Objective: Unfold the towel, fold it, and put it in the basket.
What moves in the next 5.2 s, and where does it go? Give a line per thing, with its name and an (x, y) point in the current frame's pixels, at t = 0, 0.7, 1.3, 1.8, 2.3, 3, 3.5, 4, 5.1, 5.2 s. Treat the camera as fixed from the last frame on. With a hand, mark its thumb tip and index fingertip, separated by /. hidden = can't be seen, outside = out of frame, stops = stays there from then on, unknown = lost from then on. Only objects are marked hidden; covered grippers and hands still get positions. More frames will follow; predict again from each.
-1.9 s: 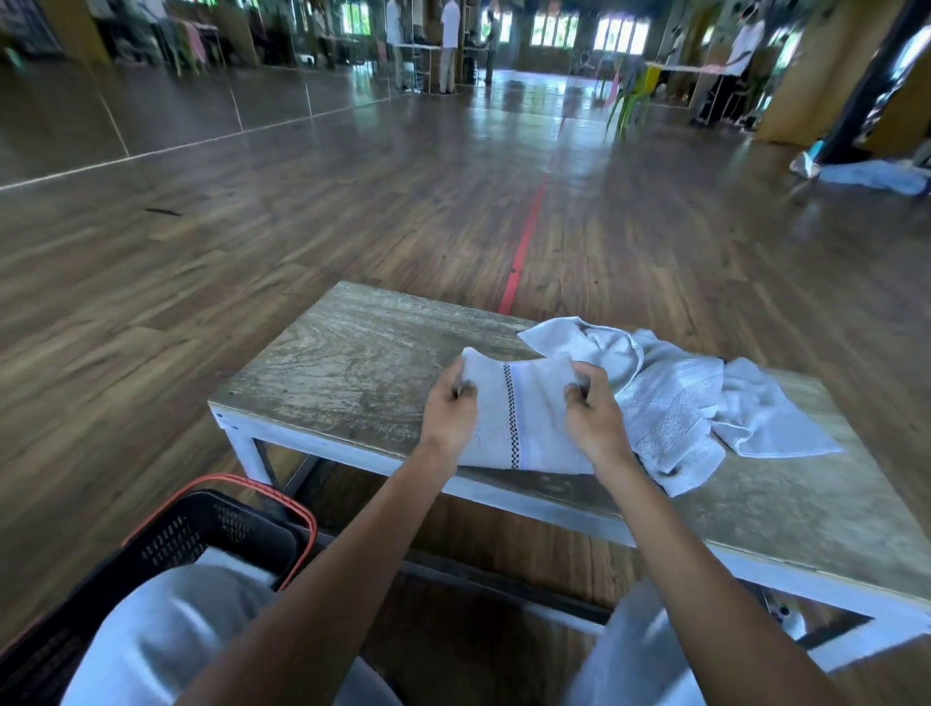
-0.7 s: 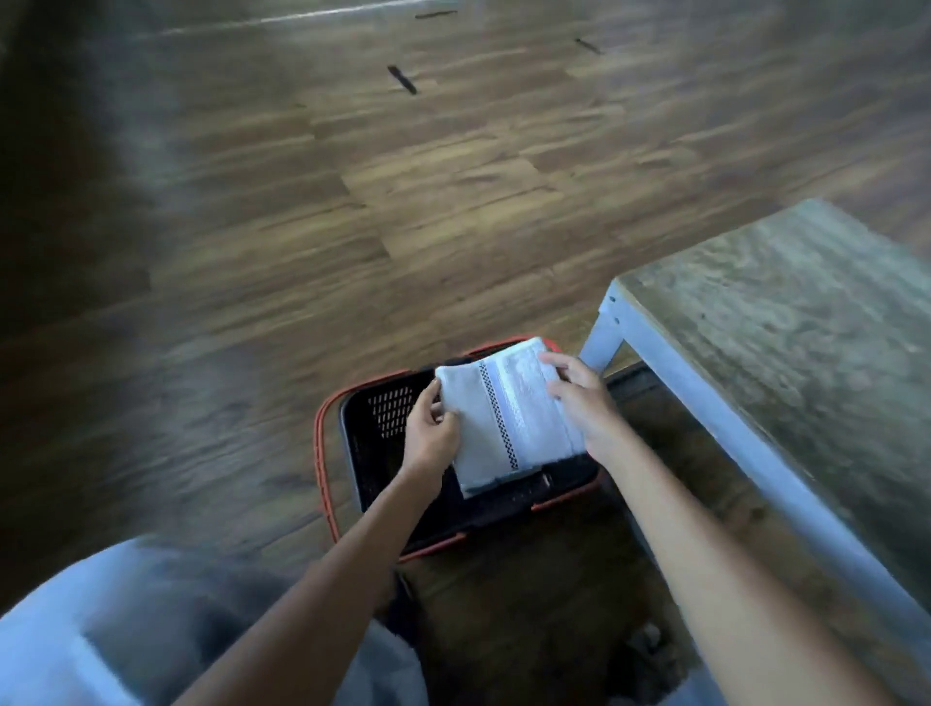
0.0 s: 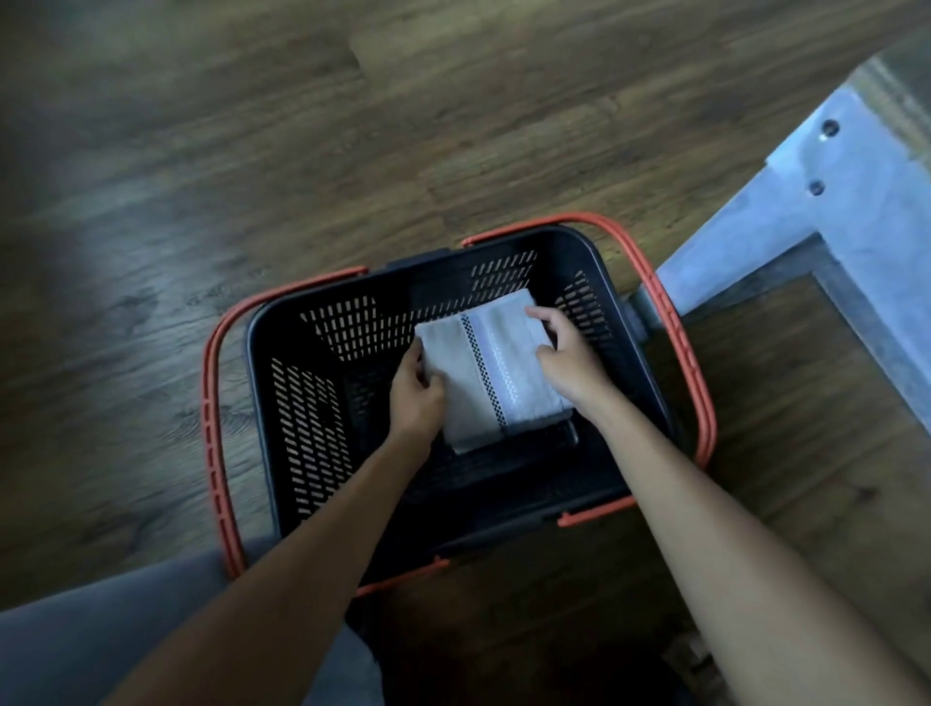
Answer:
white towel with checkered stripe: (490, 368) (486, 366) (511, 360) (511, 360) (511, 360) hidden hidden hidden hidden hidden
left hand: (440, 368)/(417, 338) (461, 389)/(448, 359) unknown
right hand: (547, 349)/(528, 307) (535, 387)/(530, 329) unknown

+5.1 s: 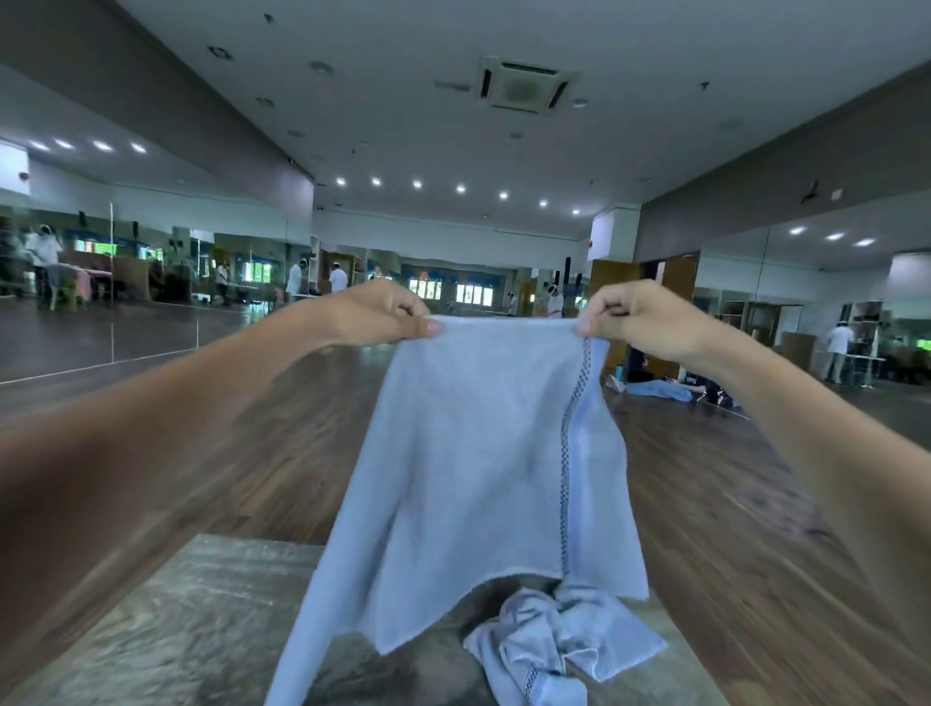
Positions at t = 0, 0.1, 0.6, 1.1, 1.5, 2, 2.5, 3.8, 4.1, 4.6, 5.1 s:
white towel with checkered stripe: (480, 466) (456, 473) (439, 498) (524, 574) (507, 549) (445, 542) (458, 548) (464, 481) (464, 472) (457, 483) (448, 494)
left hand: (444, 328)/(428, 342) (430, 328)/(406, 340) (389, 349)/(379, 352) (523, 412)/(517, 416) (512, 382)/(508, 385) (467, 309)/(457, 333) (379, 310)/(369, 328) (336, 242)/(338, 251) (340, 233)/(334, 242) (337, 254)/(335, 261) (340, 285)/(337, 286)
right hand: (578, 318)/(578, 324) (569, 332)/(571, 335) (566, 364)/(568, 379) (525, 388)/(525, 389) (539, 385)/(542, 399) (544, 453)/(539, 455) (605, 444)/(591, 456) (630, 280)/(623, 283) (617, 253)/(616, 261) (615, 277)/(615, 283) (586, 302)/(593, 305)

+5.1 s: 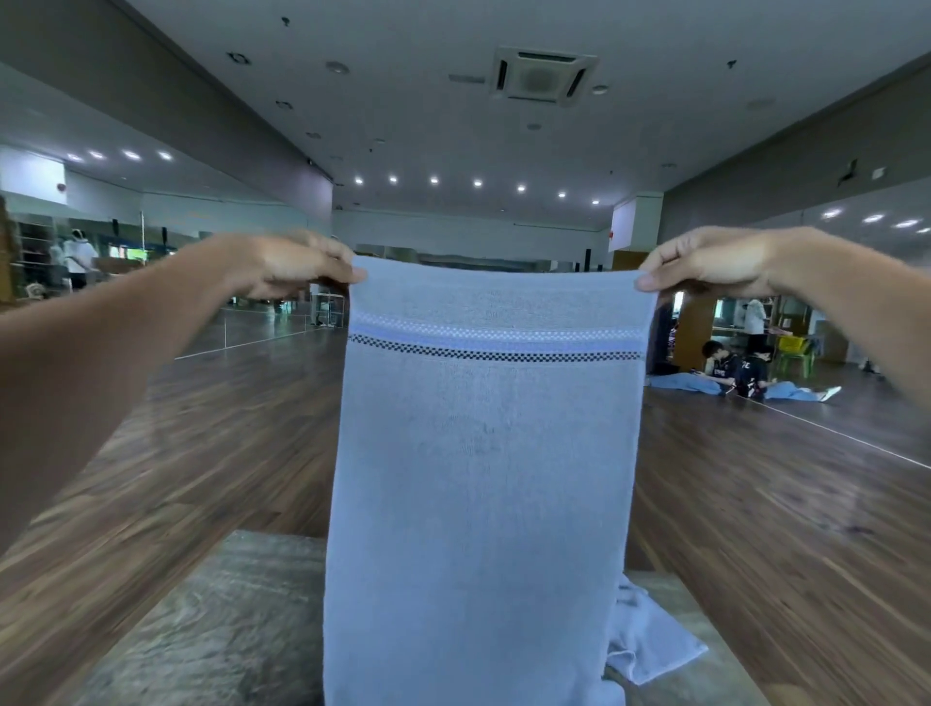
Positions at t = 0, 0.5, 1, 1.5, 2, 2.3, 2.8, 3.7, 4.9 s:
white towel with checkered stripe: (483, 495) (486, 401) (468, 562) outside outside outside outside (456, 549) (463, 557)
left hand: (371, 284)/(367, 286) (375, 186)/(367, 190) unknown
right hand: (628, 297)/(633, 299) (620, 204)/(627, 205) unknown

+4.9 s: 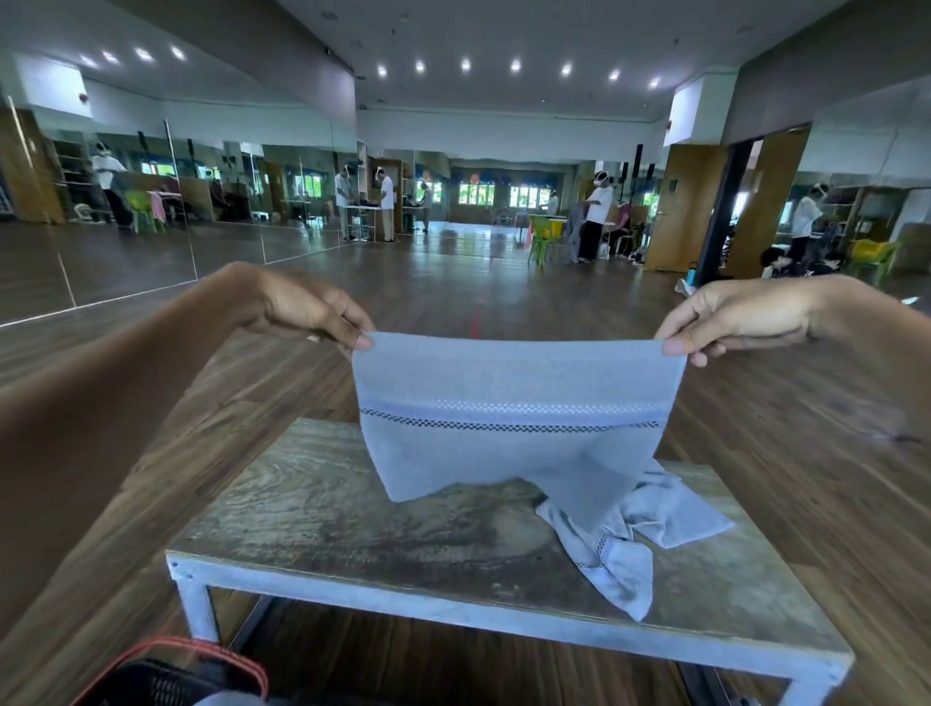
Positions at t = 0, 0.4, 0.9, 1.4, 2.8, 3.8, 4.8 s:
white towel with checkered stripe: (516, 419) (492, 460) (483, 491) (474, 544) (489, 452) (516, 456) (472, 543)
left hand: (372, 358)/(376, 364) (389, 336)/(393, 341) (377, 490)/(380, 487) (374, 557)/(382, 551) (395, 417)/(393, 416) (400, 414)/(398, 408) (377, 562)/(373, 562)
right hand: (674, 362)/(652, 366) (607, 359)/(602, 362) (591, 498)/(580, 497) (571, 563)/(563, 557) (590, 446)/(587, 441) (643, 427)/(634, 426) (565, 590)/(565, 589)

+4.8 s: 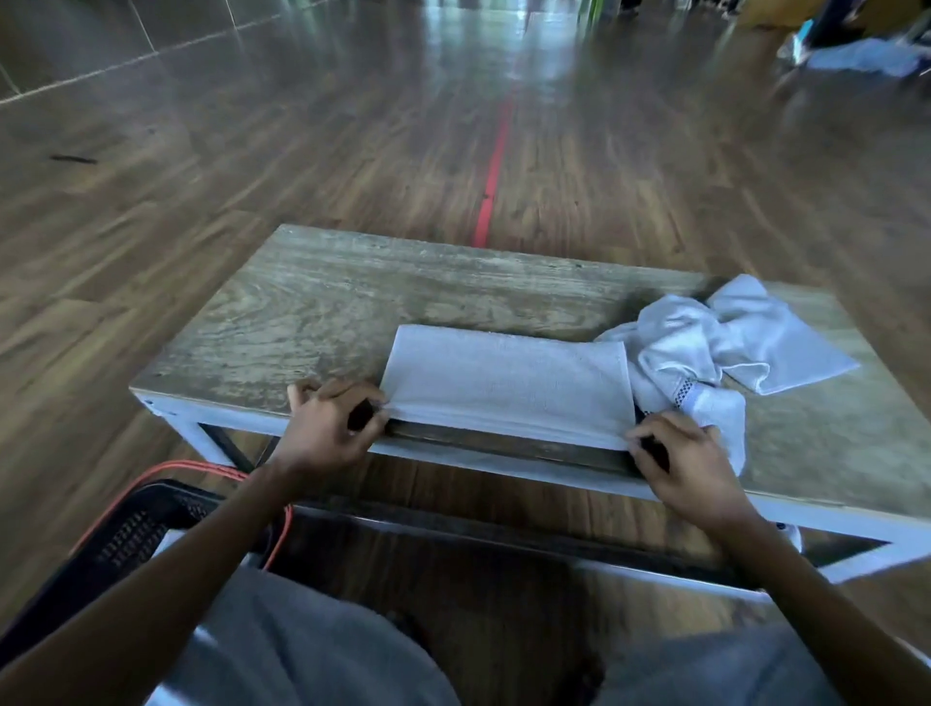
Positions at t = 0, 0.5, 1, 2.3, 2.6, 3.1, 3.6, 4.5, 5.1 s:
white towel with checkered stripe: (509, 384) (507, 386) (507, 386) (541, 380) (545, 374) (556, 391) (542, 415) (526, 403) (522, 393)
left hand: (387, 411)/(383, 407) (502, 379)/(494, 343) (393, 403)/(379, 370) (505, 342)/(497, 330) (587, 414)/(601, 401) (557, 342)/(547, 317) (536, 365)/(509, 372) (483, 348)/(474, 372) (510, 393)/(488, 351)
right hand: (631, 447)/(629, 443) (526, 383)/(539, 350) (569, 374)/(613, 338) (535, 277)/(522, 277) (607, 330)/(589, 329) (584, 338)/(577, 337) (534, 352)/(533, 325) (561, 340)/(559, 332) (541, 395)/(549, 351)

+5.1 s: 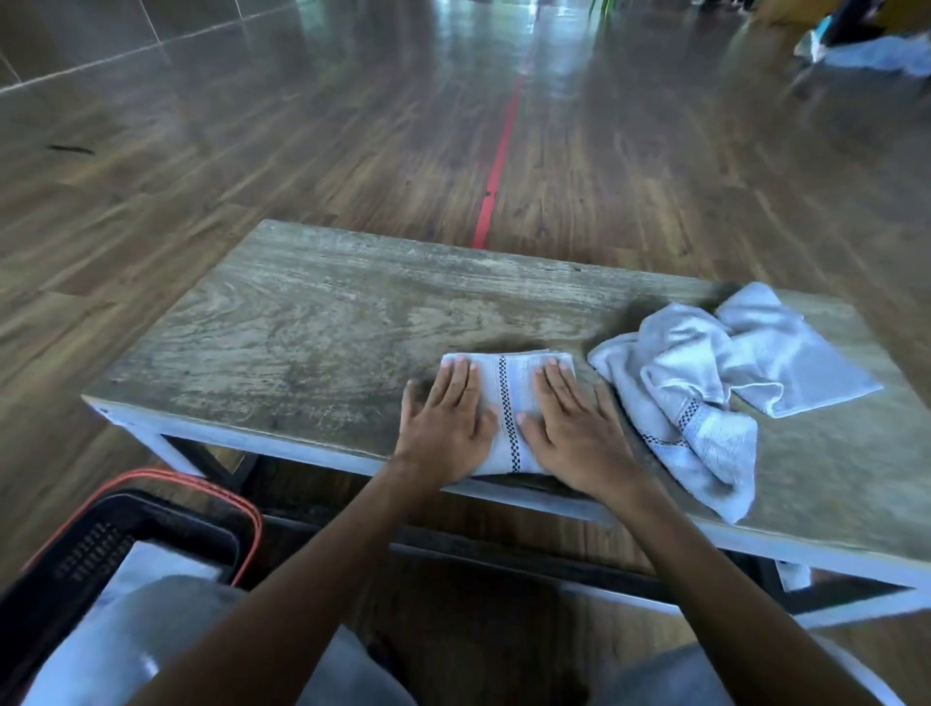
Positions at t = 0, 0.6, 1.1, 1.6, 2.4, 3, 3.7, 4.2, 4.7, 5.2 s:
white towel with checkered stripe: (508, 412) (508, 412) (515, 411) (514, 411) (528, 410) (519, 408) (518, 411) (517, 411) (471, 408) (130, 494)
left hand: (491, 412)/(472, 363) (477, 415)/(457, 373) (476, 471)/(473, 459) (485, 471)/(471, 470) (538, 407)/(522, 399) (539, 422)/(528, 376) (532, 423)/(523, 375) (476, 399)/(449, 354) (393, 379)/(382, 348) outside
right hand: (526, 416)/(538, 364) (520, 413)/(530, 364) (483, 418)/(492, 372) (483, 414)/(492, 369) (587, 368)/(578, 361) (577, 430)/(577, 439) (574, 441)/(614, 472) (554, 397)/(568, 404) (520, 383)/(534, 349) (215, 421)/(189, 383)

